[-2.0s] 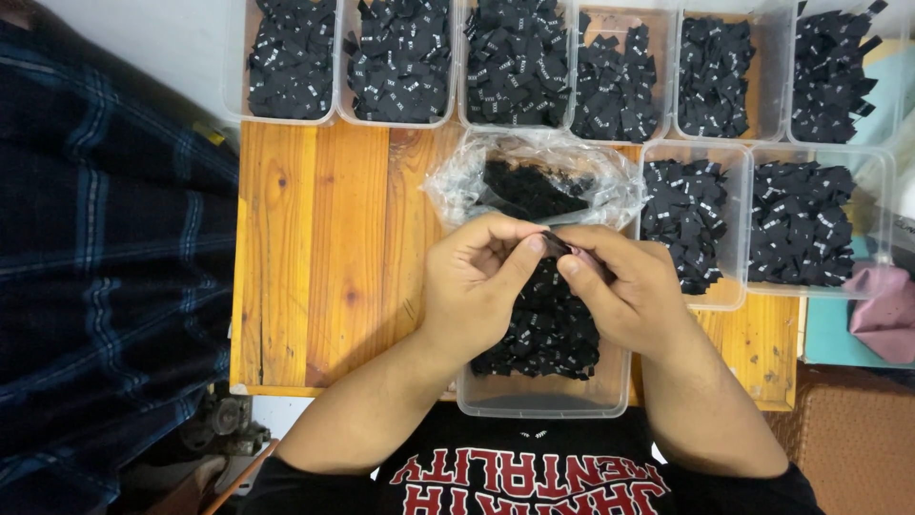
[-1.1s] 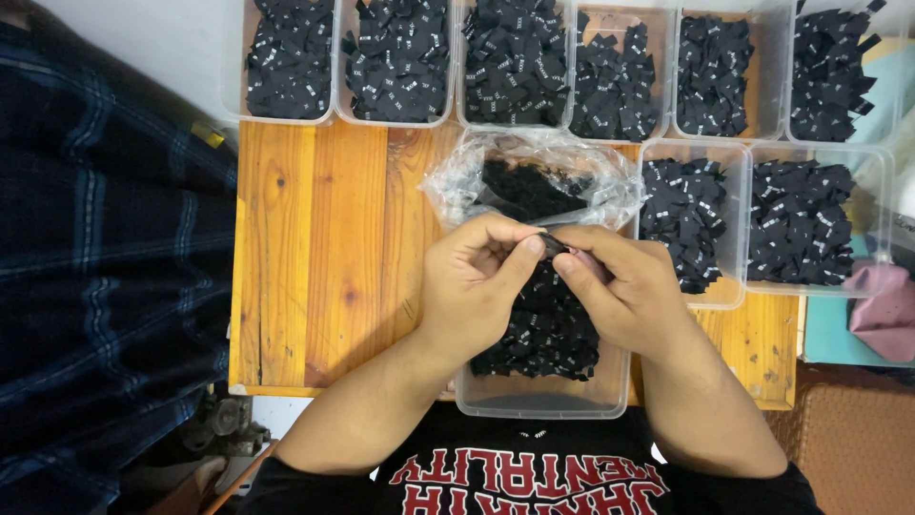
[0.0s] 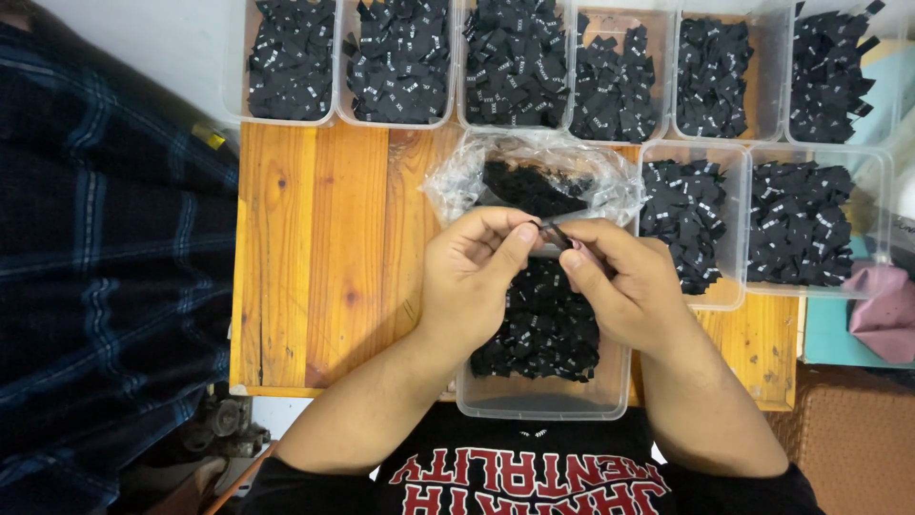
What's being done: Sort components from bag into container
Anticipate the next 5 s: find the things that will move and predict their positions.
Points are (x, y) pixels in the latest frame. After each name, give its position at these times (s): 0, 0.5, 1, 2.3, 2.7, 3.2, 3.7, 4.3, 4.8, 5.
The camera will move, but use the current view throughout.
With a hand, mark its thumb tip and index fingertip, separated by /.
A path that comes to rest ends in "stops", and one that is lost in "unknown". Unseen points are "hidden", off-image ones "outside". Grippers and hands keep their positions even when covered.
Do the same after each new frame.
pink thread snips: (576, 245) (572, 252) (572, 252) (575, 252) (576, 252) (576, 251) (581, 240) (587, 233) (611, 252) (611, 257)
small black fabric label: (536, 223) (538, 228) (538, 231) (543, 232) (543, 235) (546, 235) (532, 223) (523, 236) (558, 232) (556, 242)
left hand: (532, 224)/(536, 216) (533, 229)/(540, 221) (536, 231)/(540, 222) (539, 233)/(542, 223) (538, 236)/(541, 224) (542, 236)/(544, 224) (526, 224)/(529, 213) (539, 237)/(528, 214) (549, 241)/(551, 229) (547, 240)/(553, 230)
right hand: (569, 248)/(553, 237) (557, 250)/(547, 235) (556, 251)/(549, 237) (561, 249)/(552, 239) (564, 251)/(553, 237) (567, 252)/(554, 243) (578, 248)/(568, 218) (587, 241)/(574, 201) (576, 251)/(578, 223) (573, 253)/(573, 235)

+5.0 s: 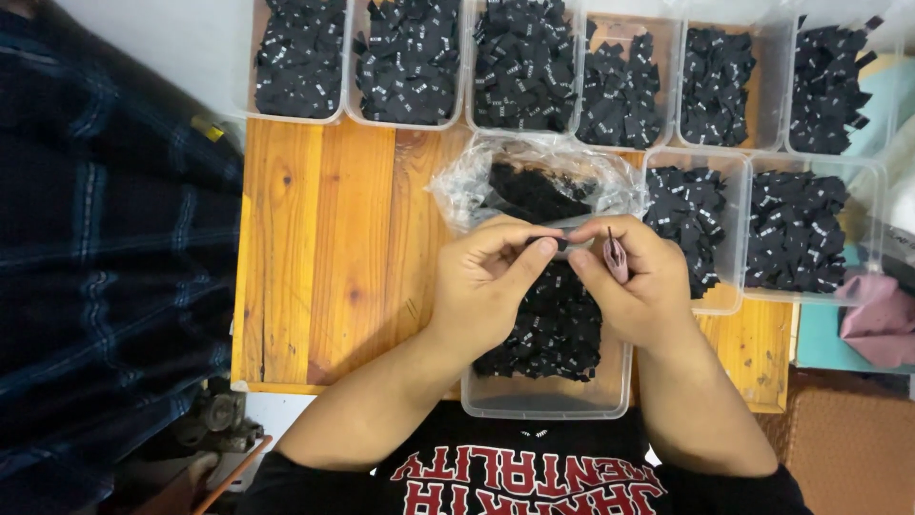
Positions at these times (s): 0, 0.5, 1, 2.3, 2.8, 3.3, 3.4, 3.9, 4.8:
pink thread snips: (615, 256) (614, 257) (618, 254) (584, 253) (613, 251) (611, 251) (608, 252) (590, 248) (576, 242)
left hand: (554, 238)/(560, 228) (559, 243)/(563, 231) (565, 252)/(565, 233) (550, 236)/(551, 230) (560, 243)/(566, 217) (567, 249)/(561, 209) (560, 244)/(554, 211) (531, 239)/(522, 231) (535, 240)/(521, 217)
right hand: (577, 252)/(578, 234) (575, 251)/(577, 246) (577, 245)/(576, 243) (574, 251)/(557, 245) (582, 249)/(581, 219) (576, 247)/(578, 240) (573, 249)/(581, 226) (574, 253)/(585, 218) (568, 253)/(580, 218)

